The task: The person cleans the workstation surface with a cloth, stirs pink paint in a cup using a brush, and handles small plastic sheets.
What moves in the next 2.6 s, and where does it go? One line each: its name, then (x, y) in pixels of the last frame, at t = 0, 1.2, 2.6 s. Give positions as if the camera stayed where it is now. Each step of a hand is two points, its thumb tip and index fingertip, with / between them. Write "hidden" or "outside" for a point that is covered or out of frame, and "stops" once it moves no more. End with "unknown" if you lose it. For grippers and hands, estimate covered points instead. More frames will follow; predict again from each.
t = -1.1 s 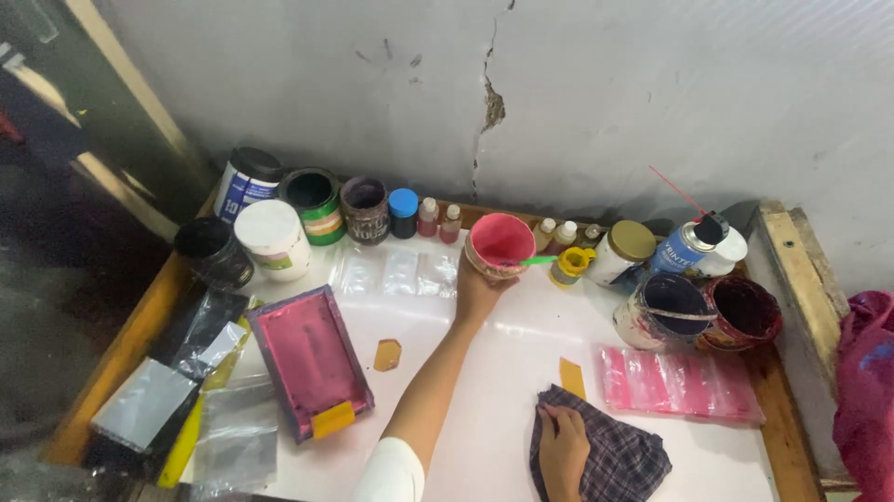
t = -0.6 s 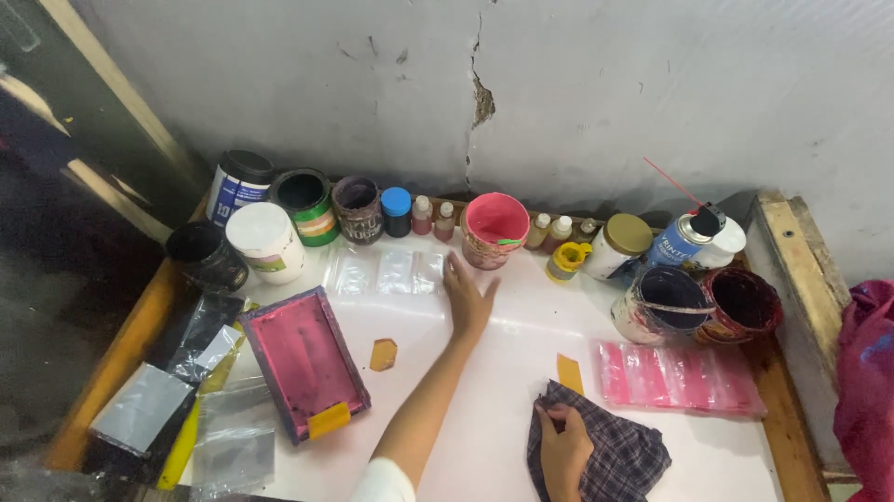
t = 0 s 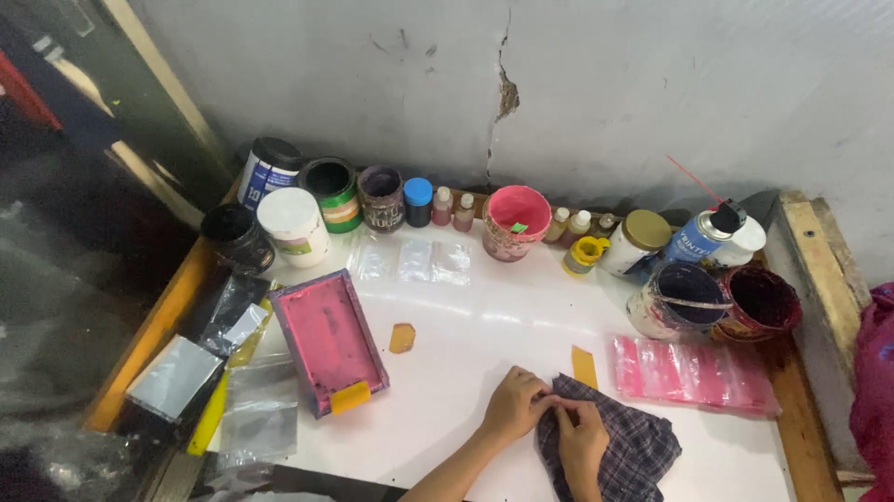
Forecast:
left hand: (558, 400)/(549, 395) (483, 322)/(479, 316) (447, 276)/(450, 281)
right hand: (558, 407)/(558, 404) (570, 384)/(578, 383) (463, 277)/(467, 264)

